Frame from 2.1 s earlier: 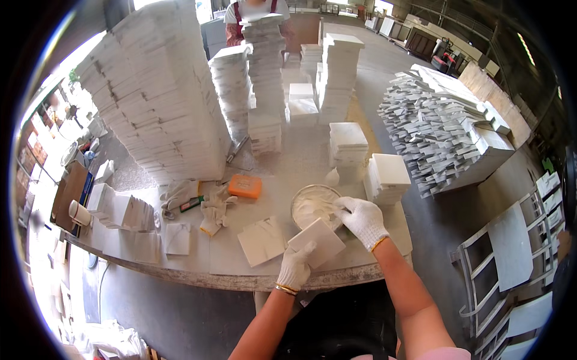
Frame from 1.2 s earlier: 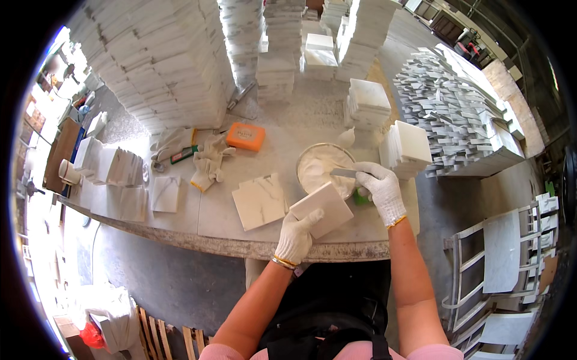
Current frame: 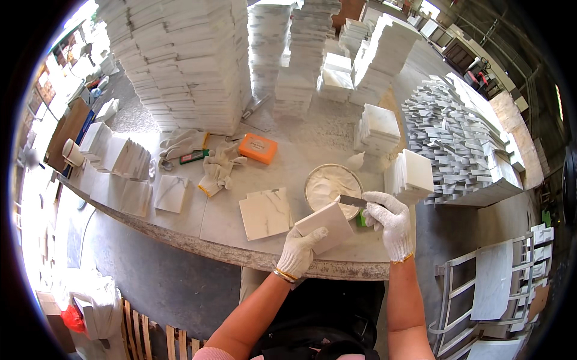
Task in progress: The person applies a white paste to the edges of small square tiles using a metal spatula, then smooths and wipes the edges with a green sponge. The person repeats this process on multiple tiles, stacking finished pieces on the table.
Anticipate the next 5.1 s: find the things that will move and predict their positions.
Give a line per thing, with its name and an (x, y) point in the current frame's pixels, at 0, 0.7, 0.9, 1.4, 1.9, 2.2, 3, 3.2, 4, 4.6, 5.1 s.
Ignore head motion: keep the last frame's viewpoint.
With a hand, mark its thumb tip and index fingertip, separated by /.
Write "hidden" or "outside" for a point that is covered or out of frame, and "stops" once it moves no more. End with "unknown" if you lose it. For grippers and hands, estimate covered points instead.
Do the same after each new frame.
flat metal spatula blade: (352, 201) (352, 201) (352, 198) (360, 194) stops
small white squeeze bottle: (356, 162) (356, 162) (356, 162) (356, 162) (356, 162) (356, 158) (366, 213) (362, 212) (353, 212) stops
right hand: (372, 205)/(367, 197) (373, 207)/(368, 196) (373, 207)/(368, 195) (373, 198)/(370, 192) (365, 164)/(373, 154) (353, 161)/(354, 156) (363, 223)/(366, 209) (361, 222)/(364, 210) (358, 219)/(361, 208) stops

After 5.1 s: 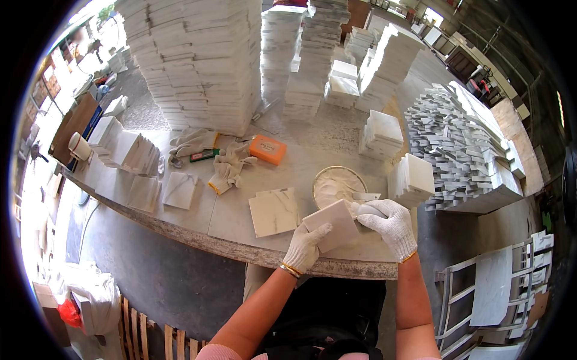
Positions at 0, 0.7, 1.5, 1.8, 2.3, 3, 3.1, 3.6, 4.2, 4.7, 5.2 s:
small square white marble tile: (332, 226) (331, 226) (328, 224) (327, 226) (328, 225) (329, 224) (329, 225) (330, 224) (329, 224) (323, 223) (304, 195)
flat metal spatula blade: (367, 196) (367, 196) (367, 196) (367, 196) (366, 193) (356, 192) (356, 195) (358, 195) (358, 197) (367, 197) (380, 232)
small white squeeze bottle: (356, 209) (357, 208) (360, 166) stops
left hand: (328, 225)/(330, 215) (328, 226)/(330, 216) (324, 225)/(325, 213) (321, 225)/(322, 214) (322, 222)/(322, 210) (323, 223)/(324, 213) (324, 223)/(324, 212) (324, 223)/(325, 212) (324, 222)/(326, 211) (316, 221)/(318, 209) (297, 190)/(298, 179)
right hand: (362, 216)/(365, 207) (364, 215)/(367, 205) (367, 168)/(366, 160) (371, 174)/(372, 170) (371, 191)/(369, 189) (367, 196)/(365, 193) (367, 196)/(364, 192) (370, 197)/(366, 193) (372, 200)/(369, 194) (375, 201)/(375, 194) (378, 234)/(381, 225)

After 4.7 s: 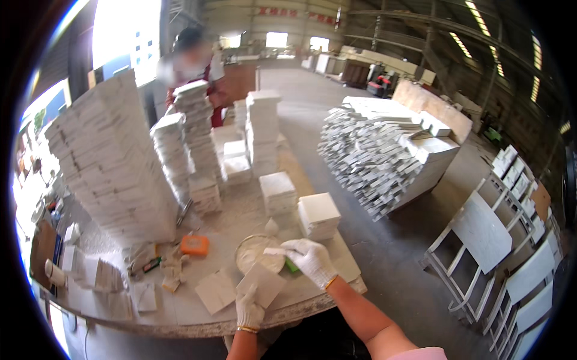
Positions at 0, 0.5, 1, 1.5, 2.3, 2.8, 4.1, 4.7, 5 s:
small square white marble tile: (261, 284) (237, 269) (290, 279) (319, 277) (331, 275) (331, 275) (347, 269) stops
flat metal spatula blade: (275, 251) (299, 270) (322, 283) (323, 286) (323, 293) (340, 313) (358, 278) (362, 275) (354, 278)
left hand: (255, 285)/(254, 275) (229, 267)/(228, 259) (288, 271)/(286, 267) (326, 269)/(318, 261) (337, 291)/(337, 292) (336, 297)/(332, 305) (344, 289)/(343, 268) stops
right hand: (289, 251)/(287, 245) (310, 273)/(309, 265) (334, 283)/(332, 274) (375, 298)/(375, 289) (335, 303)/(335, 288) (348, 321)/(344, 313) (367, 284)/(364, 274) (369, 281)/(366, 271) (361, 287)/(358, 276)

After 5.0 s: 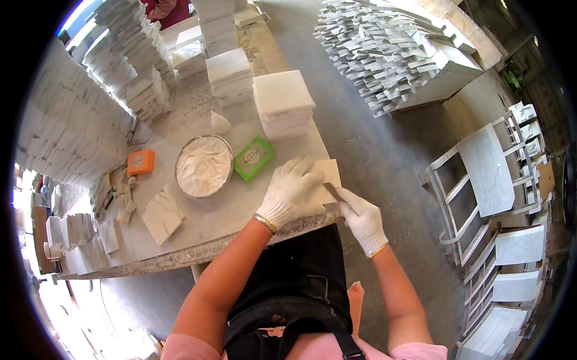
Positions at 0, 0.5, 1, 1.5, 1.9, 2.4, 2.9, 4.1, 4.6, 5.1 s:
small square white marble tile: (322, 182) (321, 182) (319, 182) (320, 180) (318, 179) (301, 190) (278, 203) (268, 187) stops
flat metal spatula blade: (334, 192) (331, 191) (323, 197) (329, 185) (340, 190) (334, 203) (294, 200) (297, 186) (294, 189) (293, 192)
left hand: (318, 208)/(319, 178) (317, 206)/(317, 177) (316, 205)/(315, 181) (318, 206)/(314, 181) (320, 201)/(319, 168) (300, 201)/(297, 178) (273, 202)/(286, 200) (272, 197)/(270, 182) (274, 199)/(273, 186) (274, 199)/(273, 187)
right hand: (341, 207)/(338, 191) (344, 201)/(341, 188) (335, 208)/(333, 194) (333, 193)/(329, 179) (345, 207)/(347, 191) (332, 210)/(331, 204) (298, 207)/(295, 200) (296, 195)/(298, 186) (295, 200)/(295, 185) (295, 201)/(293, 190)

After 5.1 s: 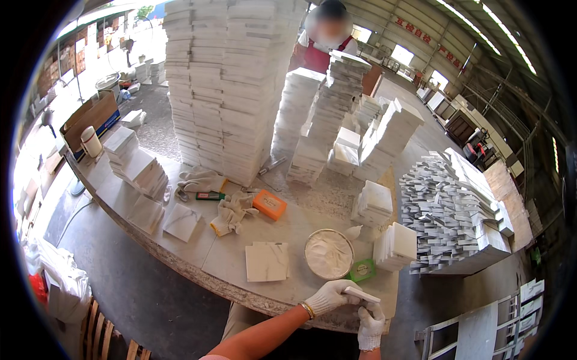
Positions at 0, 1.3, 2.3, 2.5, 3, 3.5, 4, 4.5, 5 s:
small square white marble tile: (362, 295) (357, 291) (353, 293) (353, 294) (351, 293) (353, 294) stops
flat metal spatula blade: (363, 302) (353, 287) (358, 288) (352, 293) (364, 296) (367, 291) (372, 290) (366, 288) (377, 291)
left hand: (357, 301)/(360, 294) (348, 298)/(353, 290) (351, 299)/(351, 289) (351, 298)/(351, 289) (345, 297)/(351, 290) (352, 299)/(351, 291) stops
right hand: (361, 309)/(364, 302) (368, 289)/(363, 281) (371, 291)/(362, 283) (370, 292)/(359, 286) (378, 298)/(371, 290) (376, 299)/(375, 289) (379, 300)/(378, 290) (372, 300)/(374, 290) (376, 302)/(378, 291)

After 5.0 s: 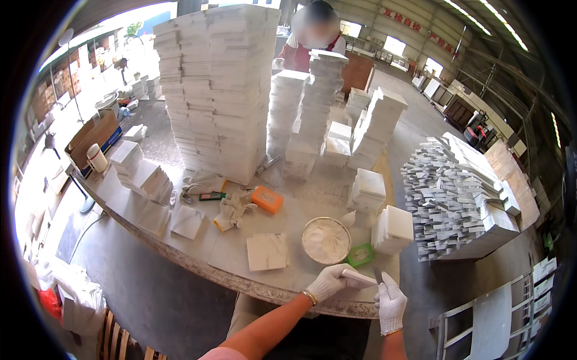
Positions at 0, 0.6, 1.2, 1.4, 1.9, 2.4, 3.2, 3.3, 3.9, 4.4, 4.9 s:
small square white marble tile: (359, 278) (346, 280) (344, 277) (344, 278) (349, 289) (354, 301) (358, 303) (358, 302) (360, 296) (352, 298) (346, 298)
flat metal spatula blade: (378, 275) (355, 274) (356, 275) (358, 278) (378, 305) (374, 302) (388, 309) (388, 310) (388, 312) (387, 313) (388, 303)
left hand: (353, 283)/(356, 276) (348, 283)/(352, 276) (349, 284)/(350, 277) (348, 283)/(350, 276) (342, 292)/(347, 283) (346, 312)/(358, 304) (354, 302)/(354, 295) (355, 302)/(354, 294) (356, 297)/(355, 288) (349, 293)/(348, 286) (343, 294)/(345, 287)
right hand: (377, 286)/(379, 275) (363, 285)/(365, 274) (361, 286)/(364, 275) (361, 291)/(367, 276) (371, 315)/(372, 315) (372, 304)/(363, 308) (375, 310)/(371, 303) (378, 309)/(373, 304) (409, 314)/(397, 311) (400, 307)/(388, 310) (382, 311)/(378, 304)

